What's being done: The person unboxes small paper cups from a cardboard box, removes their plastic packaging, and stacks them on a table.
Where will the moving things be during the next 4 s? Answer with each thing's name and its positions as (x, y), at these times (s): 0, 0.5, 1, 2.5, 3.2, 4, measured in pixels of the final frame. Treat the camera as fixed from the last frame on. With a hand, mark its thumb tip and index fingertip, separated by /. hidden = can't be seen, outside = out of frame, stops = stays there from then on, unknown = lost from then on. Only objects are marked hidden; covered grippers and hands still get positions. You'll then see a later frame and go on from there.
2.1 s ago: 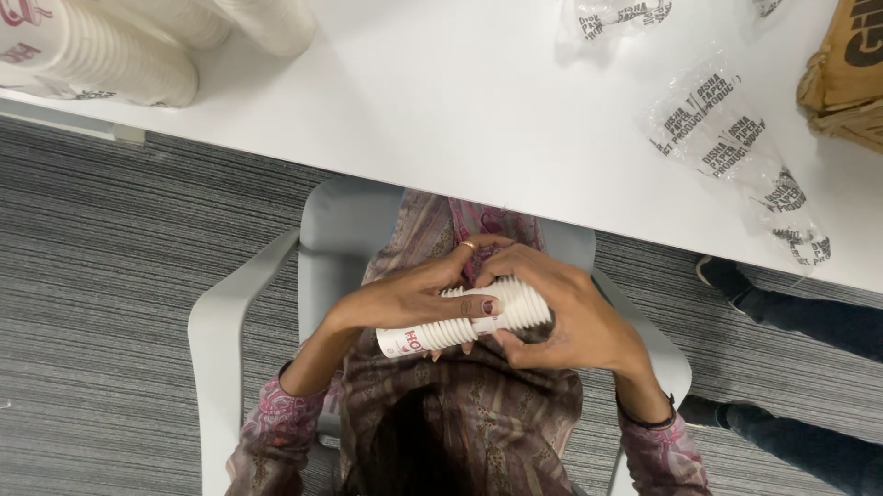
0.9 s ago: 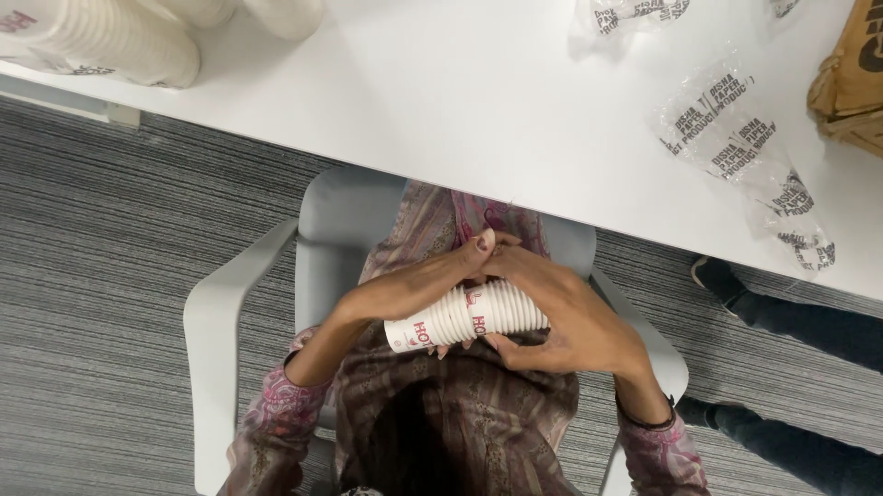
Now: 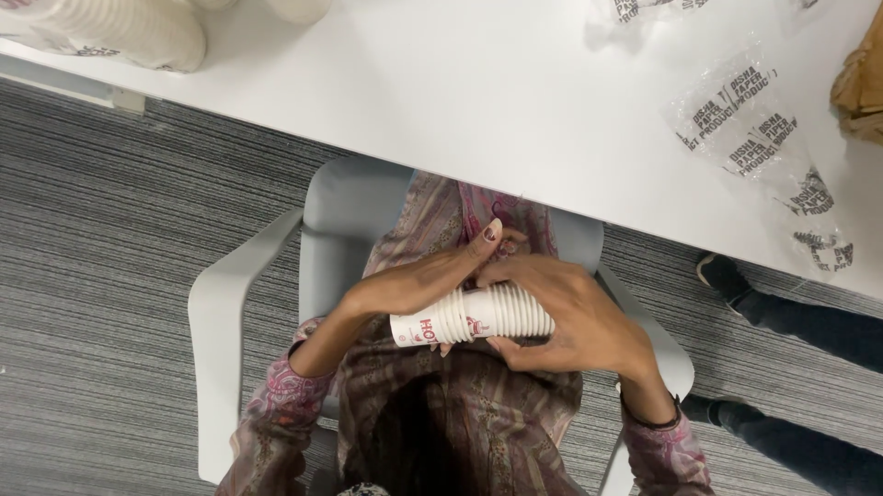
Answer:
left hand: (476, 244)/(505, 229) (479, 257)/(510, 224) (483, 239)/(512, 226) (475, 236)/(515, 248) (489, 234)/(525, 256) (491, 331)/(495, 284)
right hand: (496, 343)/(483, 280) (476, 351)/(467, 287) (487, 347)/(478, 286) (483, 347)/(470, 290) (476, 357)/(455, 314) (553, 297)/(531, 278)

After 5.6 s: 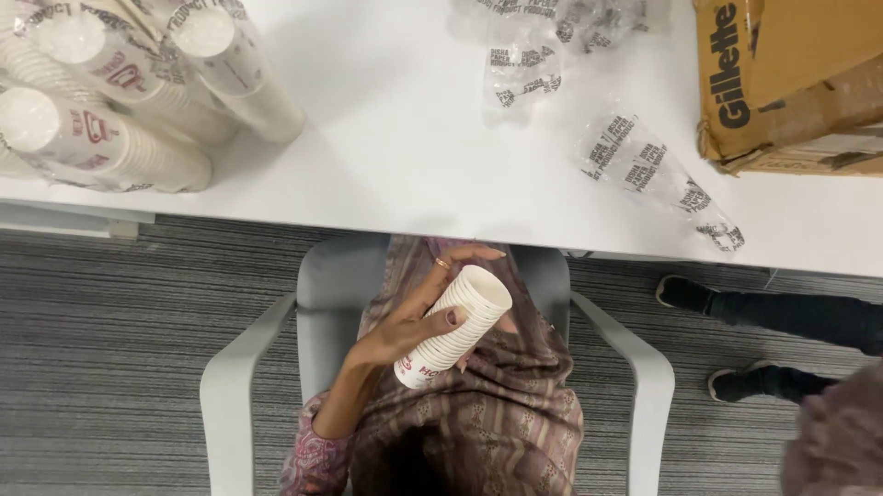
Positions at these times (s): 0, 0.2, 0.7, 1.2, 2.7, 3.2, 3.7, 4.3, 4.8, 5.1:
tall stack of white paper cups: (453, 328) (454, 298) (450, 312) (434, 298) (418, 302) (433, 299) (447, 293) (445, 306) (414, 295) (419, 292)
single white paper cup: hidden (588, 275) (516, 315) (526, 302) hidden hidden hidden hidden hidden hidden
clear printed plastic sleeve: (651, 172) (651, 172) (651, 172) (651, 172) (651, 172) (651, 172) (651, 172) (651, 172) (634, 176) (564, 157)
left hand: (463, 315)/(487, 260) (465, 334)/(469, 261) (459, 356)/(474, 265) (442, 338)/(446, 264) (427, 307)/(424, 260) (444, 304)/(443, 256) (461, 300)/(457, 241) (456, 331)/(450, 242) (424, 294)/(414, 236) (428, 283)/(417, 222)
right hand: (746, 259)/(696, 223) (579, 292)/(550, 270) (488, 304)/(511, 312) (537, 277)/(517, 274) unknown

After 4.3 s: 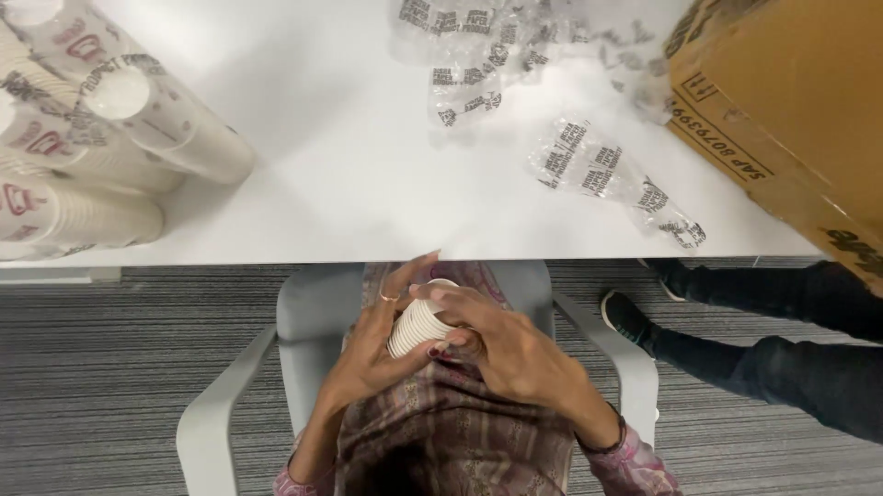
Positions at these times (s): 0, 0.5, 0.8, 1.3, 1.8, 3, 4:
tall stack of white paper cups: (422, 322) (392, 313) (394, 311) (389, 303) (352, 269) (504, 387) (485, 349)
clear printed plastic sleeve: (607, 176) (604, 169) (529, 159) (468, 191) (295, 82) (393, 152) (428, 175)
left hand: (437, 345)/(424, 257) (400, 312)/(388, 254) (400, 302)/(387, 241) (365, 302)/(419, 246) (367, 300)/(336, 222) (440, 242)/(436, 209) (441, 293)/(444, 275)
right hand: (451, 334)/(440, 290) (578, 187)/(584, 137) (547, 146)/(542, 124) (470, 191)/(472, 185) (518, 221)/(562, 172) (521, 397)/(497, 339) (459, 386)/(494, 277)

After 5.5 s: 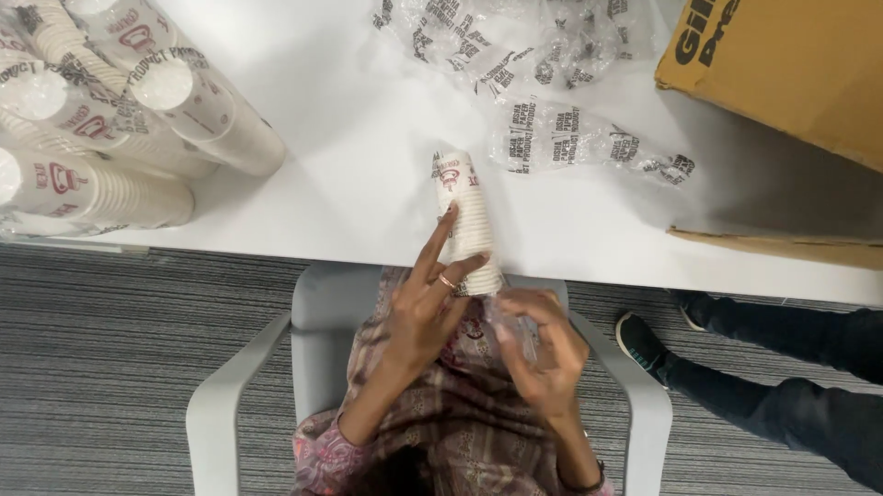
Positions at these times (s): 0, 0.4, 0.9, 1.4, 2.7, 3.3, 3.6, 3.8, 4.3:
tall stack of white paper cups: (466, 223) (477, 232) (465, 237) (276, 327) hidden hidden hidden hidden hidden
clear printed plastic sleeve: (469, 231) (477, 236) (466, 240) (270, 330) hidden hidden hidden hidden hidden
short stack of white paper cups: hidden hidden hidden hidden outside (513, 309) (477, 322) (481, 295) (494, 299)
white paper cup with red print: hidden hidden hidden hidden hidden hidden hidden outside (544, 311)
left hand: (475, 286)/(484, 252) (463, 308)/(488, 267) (461, 284)/(463, 268) (329, 326)/(266, 283) (344, 264)/(328, 245) (510, 301)/(518, 268) (451, 283)/(488, 297) (468, 288)/(482, 273) (471, 291)/(496, 262)
right hand: (497, 324)/(505, 302) (491, 286)/(512, 274) (499, 283)/(493, 258) (322, 323)/(309, 265) outside (671, 324)/(726, 254) outside outside (525, 332)/(557, 278)

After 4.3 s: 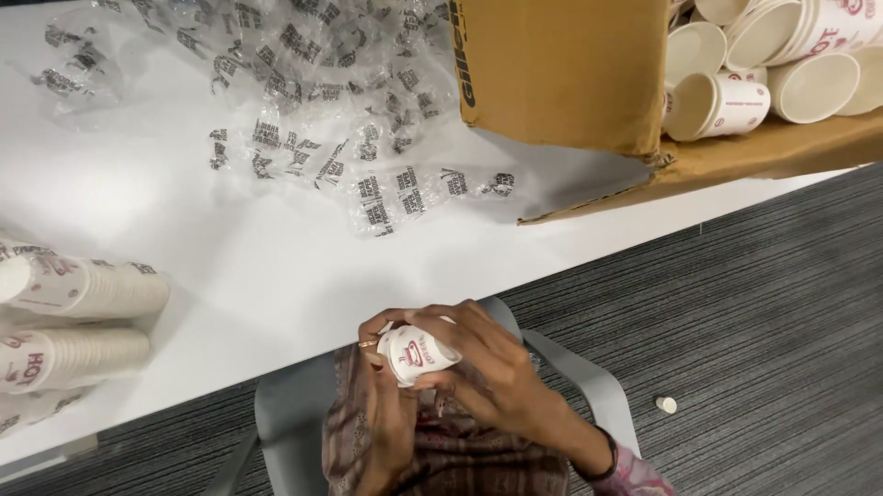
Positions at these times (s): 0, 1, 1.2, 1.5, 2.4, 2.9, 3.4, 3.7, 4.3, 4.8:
short stack of white paper cups: (403, 353) (370, 381) (377, 385) (420, 396) (402, 376) (418, 384) (415, 386) (415, 386) (405, 386) (447, 415)
white paper cup with red print: (425, 351) (385, 371) (389, 375) hidden hidden hidden hidden hidden hidden hidden
few nested white paper cups: hidden (496, 338) (435, 377) (436, 393) (418, 364) hidden hidden hidden hidden hidden
white paper cup with red print: (717, 106) (717, 106) (717, 106) (717, 106) (841, 53) (444, 371) (429, 373) (426, 370) (418, 373) hidden
white paper cup with red print: hidden hidden hidden hidden hidden hidden outside (721, 15) (459, 365) (471, 410)
left hand: (376, 357)/(395, 319) (363, 391)/(362, 345) (384, 396)/(359, 357) (442, 403)/(420, 363) (392, 387)/(384, 350) (411, 393)/(401, 355) (405, 405)/(402, 352) (408, 407)/(409, 354) (405, 393)/(406, 352) (421, 425)/(448, 370)
right hand: (420, 376)/(421, 320) (507, 345)/(490, 317) (444, 378)/(407, 373) (429, 385)/(390, 411) (794, 111)/(808, 70) (491, 403)/(466, 317) (761, 52)/(808, 11) (735, 71)/(769, 24) (495, 396)/(461, 344) (602, 298)/(596, 259)

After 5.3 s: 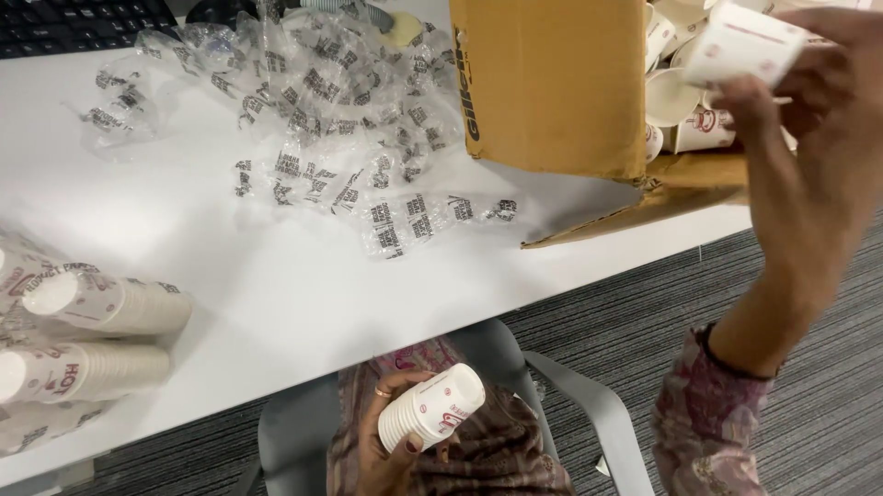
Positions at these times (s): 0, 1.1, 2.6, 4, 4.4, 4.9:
white paper cup with red print: (745, 50) (450, 394) hidden hidden hidden hidden
white paper cup with red print: hidden (839, 41) (447, 380) (459, 401) hidden hidden
white paper cup with red print: hidden hidden hidden hidden (476, 373) (451, 375)
left hand: (416, 428)/(423, 374) (408, 421)/(426, 373) (411, 408)/(420, 362) (408, 430)/(432, 378) (419, 425)/(428, 363) (422, 435)/(426, 360)
right hand: (718, 119)/(756, 69) (780, 195)/(828, 114) (721, 252)/(724, 205) unknown

